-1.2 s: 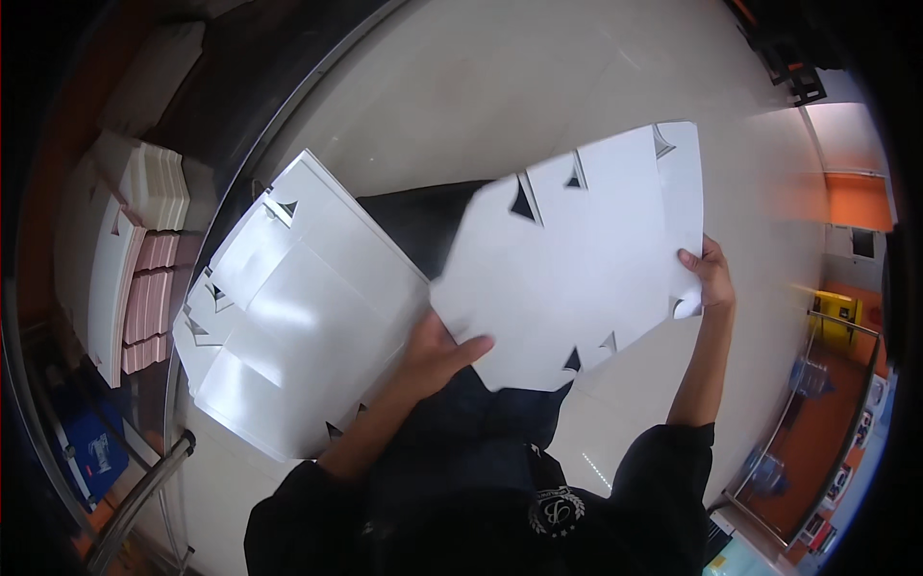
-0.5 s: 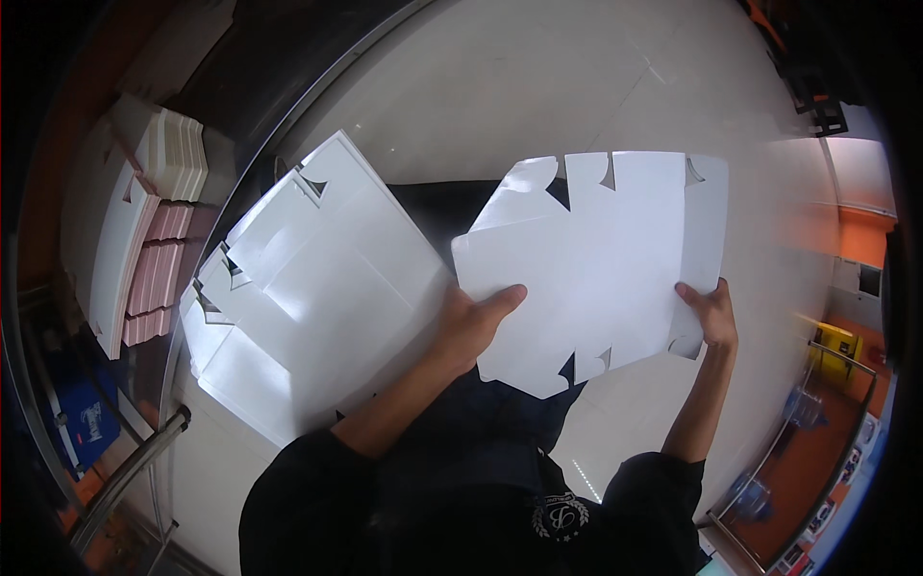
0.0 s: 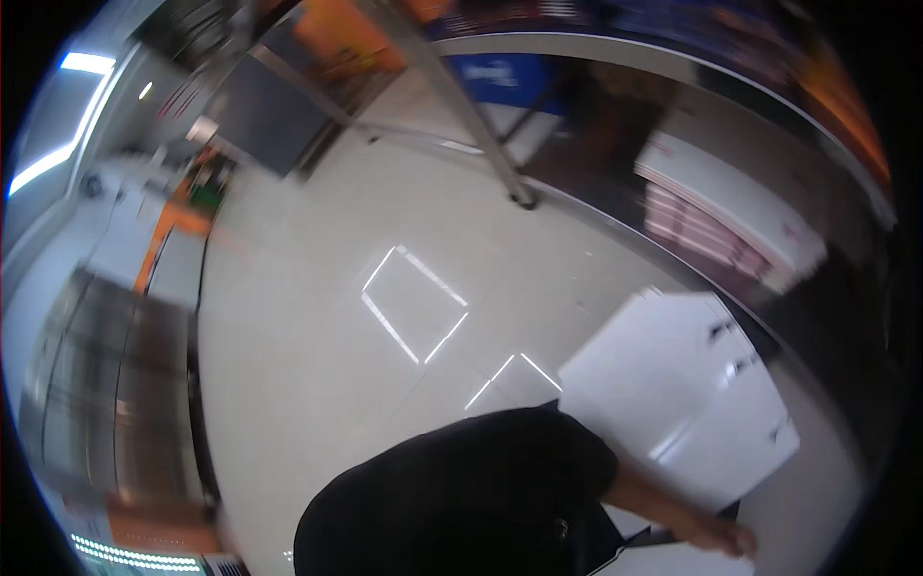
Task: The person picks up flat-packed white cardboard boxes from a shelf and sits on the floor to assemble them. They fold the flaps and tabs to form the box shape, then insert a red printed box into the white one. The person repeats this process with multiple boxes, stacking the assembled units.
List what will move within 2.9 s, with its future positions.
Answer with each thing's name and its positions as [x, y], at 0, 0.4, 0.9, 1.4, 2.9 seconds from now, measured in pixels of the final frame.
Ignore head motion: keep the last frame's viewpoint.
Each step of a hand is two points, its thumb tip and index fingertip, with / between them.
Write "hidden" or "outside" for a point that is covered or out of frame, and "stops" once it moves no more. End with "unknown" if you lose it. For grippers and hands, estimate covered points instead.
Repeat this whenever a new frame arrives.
white cardboard box blank with red printed side: [678, 563] [680, 574] outside outside outside
left hand: [730, 562]/[741, 557] [757, 533]/[759, 534] [720, 546]/[728, 540] [677, 567]/[689, 557] [658, 568]/[674, 564]
right hand: outside [743, 517]/[766, 506] [736, 550]/[761, 539] outside outside

